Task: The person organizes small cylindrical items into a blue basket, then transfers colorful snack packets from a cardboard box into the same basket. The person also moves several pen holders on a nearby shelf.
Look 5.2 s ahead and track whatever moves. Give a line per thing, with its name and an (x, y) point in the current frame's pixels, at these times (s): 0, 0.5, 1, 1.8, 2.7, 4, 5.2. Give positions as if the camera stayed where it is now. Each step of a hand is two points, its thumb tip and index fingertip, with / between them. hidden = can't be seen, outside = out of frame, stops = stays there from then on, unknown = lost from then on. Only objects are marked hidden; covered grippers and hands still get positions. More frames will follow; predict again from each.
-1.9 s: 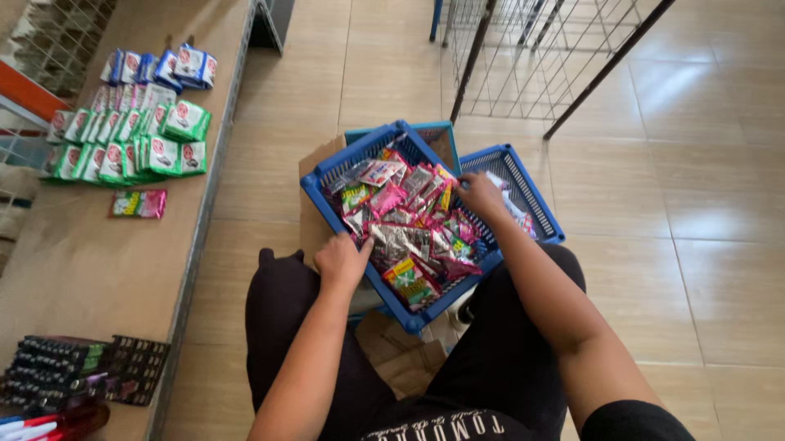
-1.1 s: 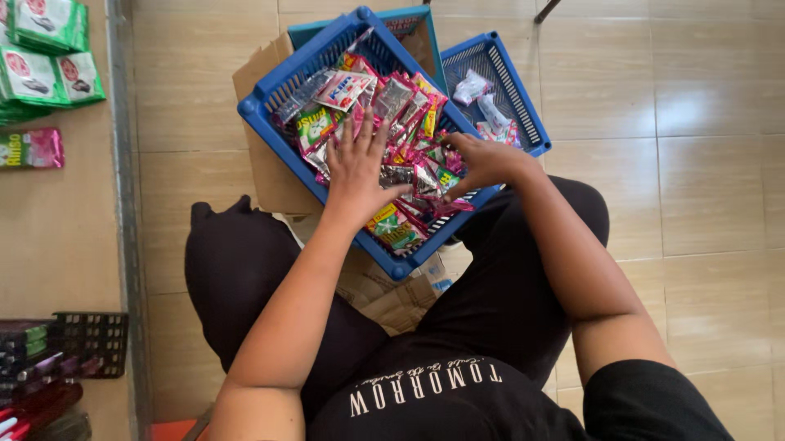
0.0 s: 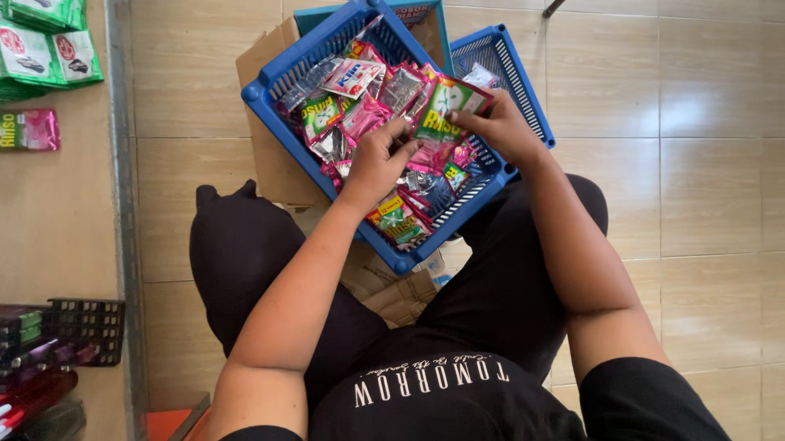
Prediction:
Rinso sachet bundle with yellow top: (400, 220) (400, 220) (400, 220) (400, 220) (400, 220) (400, 220) (405, 190)
green and pink Rinso sachet: (446, 116) (448, 154) (449, 166) (492, 144) (358, 62) (344, 80) hidden
green and pink Rinso sachet: (321, 118) (321, 118) (314, 112) (336, 127) (315, 58) (304, 59) (304, 59)
green and pink Rinso sachet: hidden hidden hidden hidden (434, 171) (444, 158) (387, 101)
left hand: (420, 145)/(412, 137) (410, 163)/(381, 99) (375, 153)/(322, 105) (343, 121)/(328, 107) (351, 87)/(321, 45) (344, 96)/(299, 69) (374, 97)/(329, 57)
right hand: (453, 119)/(448, 112) (453, 140)/(452, 123) (444, 176)/(441, 137) (491, 136)/(484, 117) (360, 70)/(382, 34) (464, 161)/(460, 150) (422, 201)/(423, 177)

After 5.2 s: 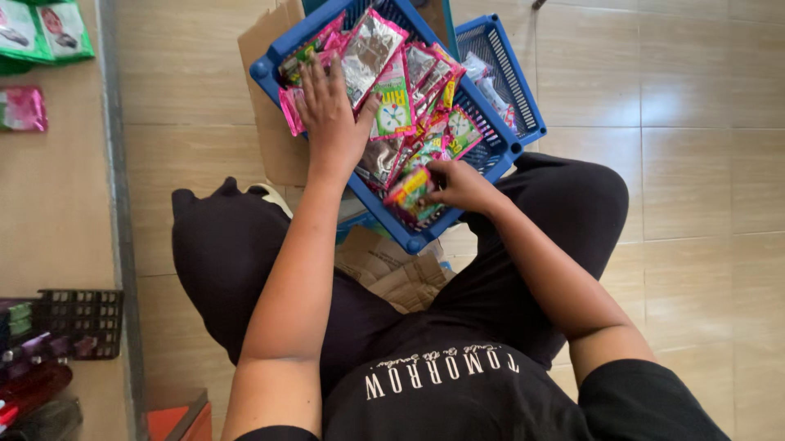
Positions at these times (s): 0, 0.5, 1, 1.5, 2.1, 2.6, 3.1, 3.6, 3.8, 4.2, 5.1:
Rinso sachet bundle with yellow top: (413, 194) (407, 94) (365, 65) (365, 65) (365, 65) (365, 65) (365, 65) (375, 78) (360, 64) (364, 65) (369, 72)
green and pink Rinso sachet: (392, 104) (392, 104) (392, 104) (392, 104) (392, 104) (392, 104) (392, 104) (392, 104) (392, 104) (402, 114) (485, 142)
green and pink Rinso sachet: (459, 132) (459, 132) (458, 137) (453, 152) (490, 129) (498, 128) (526, 124) stops
left hand: (377, 98)/(331, 57) (358, 78)/(326, 45) (392, 119)/(363, 69) (387, 119)/(359, 68) (385, 119)/(359, 74) (386, 121)/(360, 76) (378, 123)/(341, 82) (373, 106)/(347, 85) (343, 94)/(327, 77) (364, 100)/(340, 78) (376, 124)/(346, 79)
right hand: (424, 203)/(424, 179) (431, 79)/(432, 76) (468, 137)/(475, 124) (462, 151)/(471, 136) (500, 132)/(512, 108) (500, 119)/(527, 80) (432, 87)/(440, 73) (423, 94)/(426, 68) (417, 111)/(427, 107) (410, 125)/(420, 116) (479, 127)/(485, 125)

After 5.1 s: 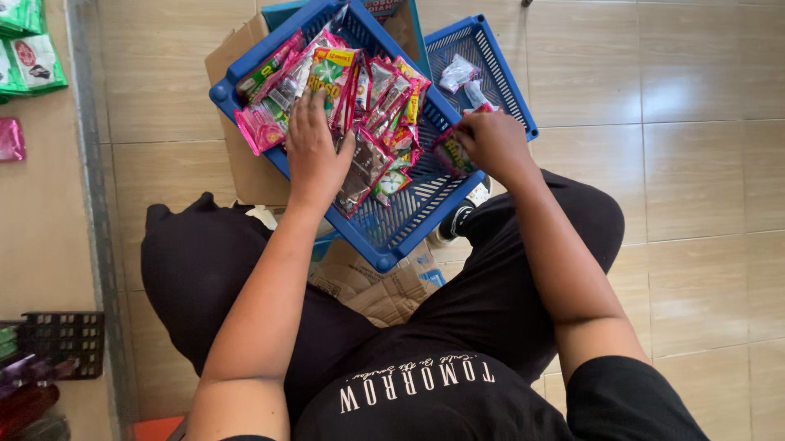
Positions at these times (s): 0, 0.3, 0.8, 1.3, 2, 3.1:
green and pink Rinso sachet: (456, 149) (461, 141) (469, 137) (469, 137) hidden hidden
green and pink Rinso sachet with silver back: (361, 172) (361, 172) (361, 172) (402, 149) (460, 149) (459, 146)
left hand: (351, 133)/(317, 90) (347, 132)/(310, 87) (360, 133)/(338, 92) (384, 160)/(379, 142) (390, 166)/(390, 160) (359, 145)/(359, 140)
right hand: (457, 133)/(463, 130) (475, 128)/(479, 112) (405, 151)/(387, 132) (423, 116)/(424, 111) (470, 139)/(471, 128) (485, 124)/(478, 109)

